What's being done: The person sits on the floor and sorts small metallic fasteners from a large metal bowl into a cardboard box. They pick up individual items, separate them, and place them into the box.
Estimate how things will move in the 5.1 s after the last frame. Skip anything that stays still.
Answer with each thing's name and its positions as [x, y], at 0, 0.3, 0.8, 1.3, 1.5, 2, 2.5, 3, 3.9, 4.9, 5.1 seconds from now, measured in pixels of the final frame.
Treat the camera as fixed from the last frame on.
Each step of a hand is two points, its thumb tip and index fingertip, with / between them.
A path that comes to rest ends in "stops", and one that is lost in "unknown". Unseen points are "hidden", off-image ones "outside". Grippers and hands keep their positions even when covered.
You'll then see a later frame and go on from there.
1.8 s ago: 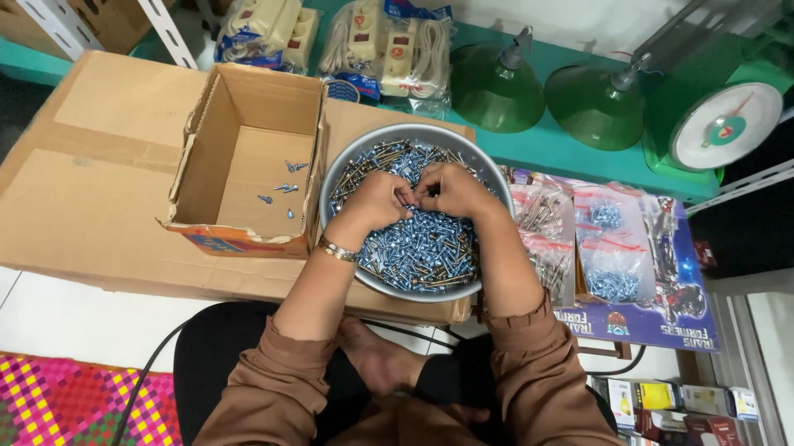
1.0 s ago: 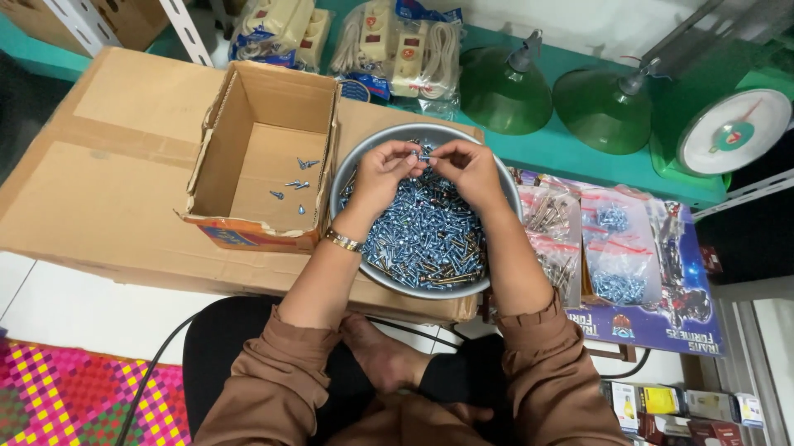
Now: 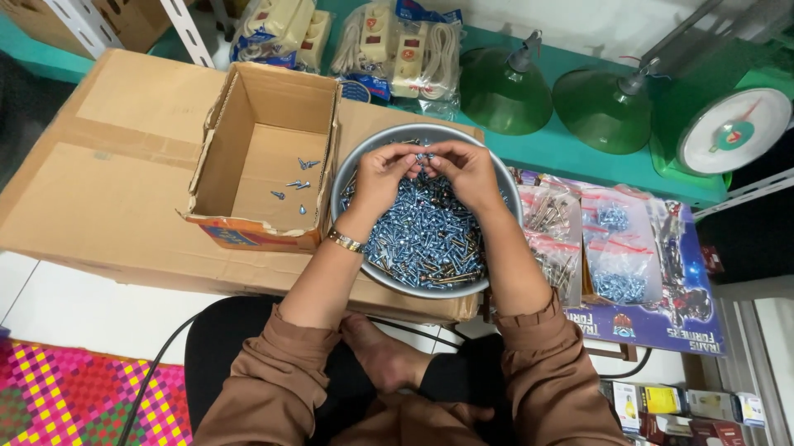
small blue metal screw: [418, 157] [419, 154] [420, 158] [422, 158] [422, 158] [423, 159] [425, 161] [423, 161] [421, 158] [382, 138] [309, 130]
small blue metal screw: [427, 159] [428, 157] [426, 164] [428, 161] [428, 160] [430, 161] [431, 162] [431, 163] [430, 158] [392, 138] [321, 136]
left hand: [412, 155]/[420, 146] [412, 150]/[420, 140] [411, 150]/[422, 145] [416, 152]/[421, 146] [417, 153]/[421, 145] [419, 158]/[421, 146] [428, 168]/[421, 147] [427, 166]/[422, 150] [413, 154]/[422, 149] [371, 146]/[382, 136] [292, 133]/[296, 124]
right hand: [432, 160]/[428, 148] [427, 167]/[434, 151] [424, 175]/[433, 156] [425, 172]/[433, 153] [425, 171]/[434, 152] [428, 172]/[438, 156] [426, 174]/[437, 155] [424, 175]/[435, 156] [429, 166]/[434, 152] [380, 161]/[385, 136] [313, 155]/[306, 140]

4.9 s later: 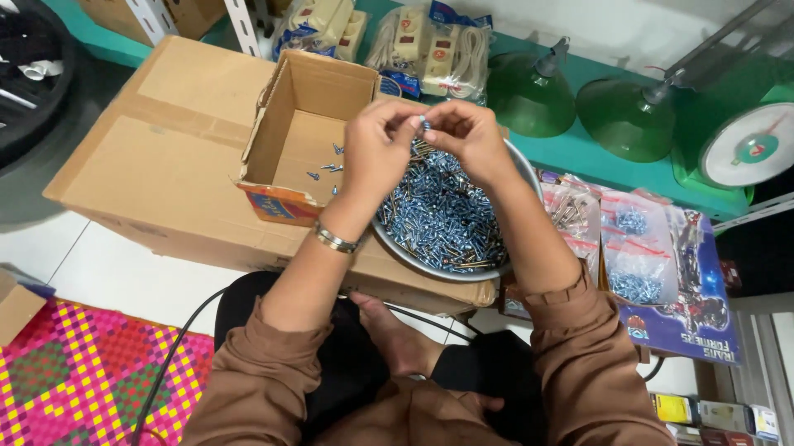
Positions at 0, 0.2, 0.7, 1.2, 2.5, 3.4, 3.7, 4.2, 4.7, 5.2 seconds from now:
small blue metal screw: [419, 123] [349, 114] [314, 121] [322, 136] stops
small blue metal screw: [427, 125] [360, 120] [325, 120] [329, 164] stops
small blue metal screw: hidden hidden hidden hidden [455, 165] [455, 158] [456, 152] [459, 152] stops
left hand: [416, 122]/[427, 113] [342, 108]/[346, 100] [309, 125]/[305, 113] [435, 129]/[441, 124] [451, 170]/[454, 167] [451, 156]/[454, 157] [450, 155]/[453, 157] [457, 151]/[456, 149] [457, 155]/[460, 141] [459, 153]/[461, 142]
right hand: [420, 140]/[426, 117] [358, 131]/[354, 115] [325, 125]/[324, 121] [442, 132]/[439, 124] [469, 166]/[467, 160] [464, 168]/[464, 161] [462, 168]/[461, 139] [464, 162]/[466, 146] stops

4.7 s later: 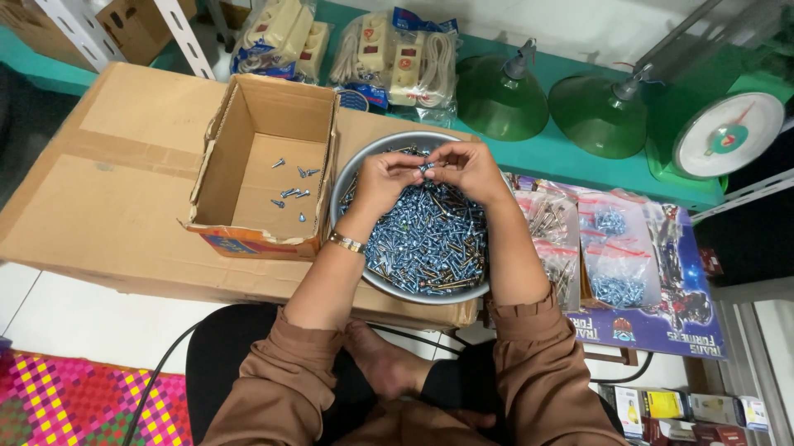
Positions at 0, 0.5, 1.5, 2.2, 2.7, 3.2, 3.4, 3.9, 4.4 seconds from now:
small blue metal screw: [423, 167] [424, 166] [423, 160] [421, 158] [425, 164] [425, 161] [423, 159] [420, 154] [414, 150]
left hand: [420, 173]/[421, 159] [421, 172]/[422, 160] [422, 161]/[426, 156] [415, 156]/[425, 151] [424, 169]/[424, 162] [425, 168]/[422, 161] [424, 163]/[424, 158] [414, 154]/[424, 153] [409, 148]/[422, 156]
right hand: [427, 175]/[430, 157] [427, 179]/[433, 159] [428, 168]/[432, 156] [437, 159]/[434, 148] [428, 175]/[436, 152] [429, 174]/[437, 152] [429, 173]/[437, 150] [431, 168]/[438, 148] [437, 158]/[437, 146]

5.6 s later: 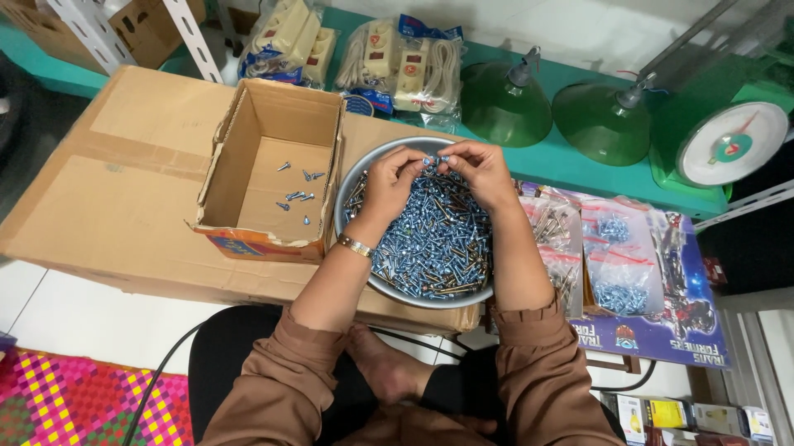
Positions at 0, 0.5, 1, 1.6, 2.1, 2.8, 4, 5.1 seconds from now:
small blue metal screw: [428, 161] [429, 161] [429, 161] [424, 152] [344, 143] hidden [301, 171] [301, 171]
small blue metal screw: [442, 160] [441, 161] [438, 160] [443, 153] [394, 149] [295, 127] [309, 167] [309, 167]
left hand: [424, 159]/[431, 160] [426, 162]/[430, 158] [427, 166]/[428, 159] [420, 152]/[425, 156] [329, 146]/[333, 151] [238, 127]/[241, 121] [418, 196]/[427, 195] [419, 199]/[419, 202]
right hand: [446, 158]/[442, 150] [439, 164]/[441, 152] [438, 168]/[442, 152] [440, 156]/[440, 146] [397, 153]/[387, 147] [298, 129]/[300, 128] [440, 191]/[434, 187] [436, 205]/[434, 194]

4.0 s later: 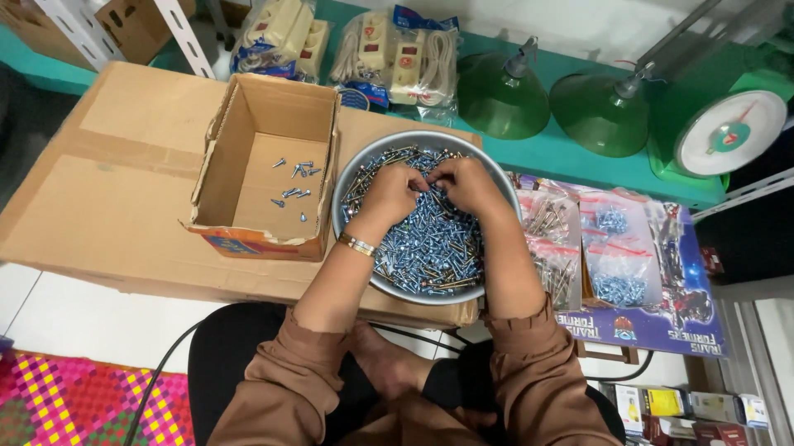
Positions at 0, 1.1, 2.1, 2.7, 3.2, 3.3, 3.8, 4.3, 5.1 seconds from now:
left hand: [415, 194]/[425, 192] [417, 197]/[417, 199] [426, 169]/[430, 154] [419, 160]/[427, 153] [413, 157]/[428, 157] [413, 156]/[428, 158] [424, 163]/[426, 157] stops
right hand: [438, 188]/[431, 184] [434, 202]/[432, 191] [430, 172]/[438, 152] [431, 170]/[438, 157] [441, 160]/[439, 141] [443, 160]/[439, 140] [433, 168]/[439, 147] [429, 173]/[439, 155] [429, 176]/[439, 157]

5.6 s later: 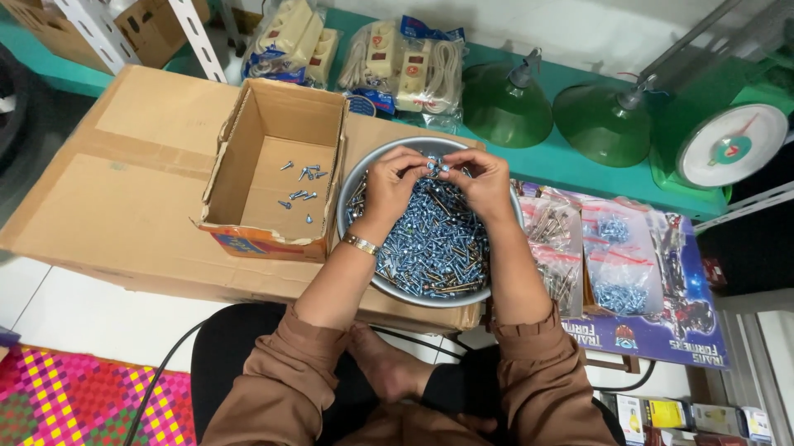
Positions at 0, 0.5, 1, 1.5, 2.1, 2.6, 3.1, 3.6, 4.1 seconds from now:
small blue metal screw: [432, 165] [431, 165] [429, 164] [427, 152] [309, 147] hidden hidden hidden hidden
small blue metal screw: [444, 167] [444, 166] [447, 165] [441, 160] [322, 145] [292, 149] hidden hidden hidden
left hand: [431, 167]/[432, 163] [428, 165]/[434, 161] [422, 163]/[433, 160] [424, 155]/[426, 141] [306, 153]/[312, 145] [278, 152]/[280, 143] [397, 191]/[402, 187] [401, 203]/[406, 203] [401, 219]/[412, 212]
right hand: [435, 177]/[444, 157] [437, 174]/[444, 156] [438, 174]/[444, 156] [437, 167]/[442, 152] [322, 157]/[323, 137] [300, 149]/[297, 149] [423, 189]/[418, 180] [420, 224]/[417, 214] [421, 220]/[423, 215]

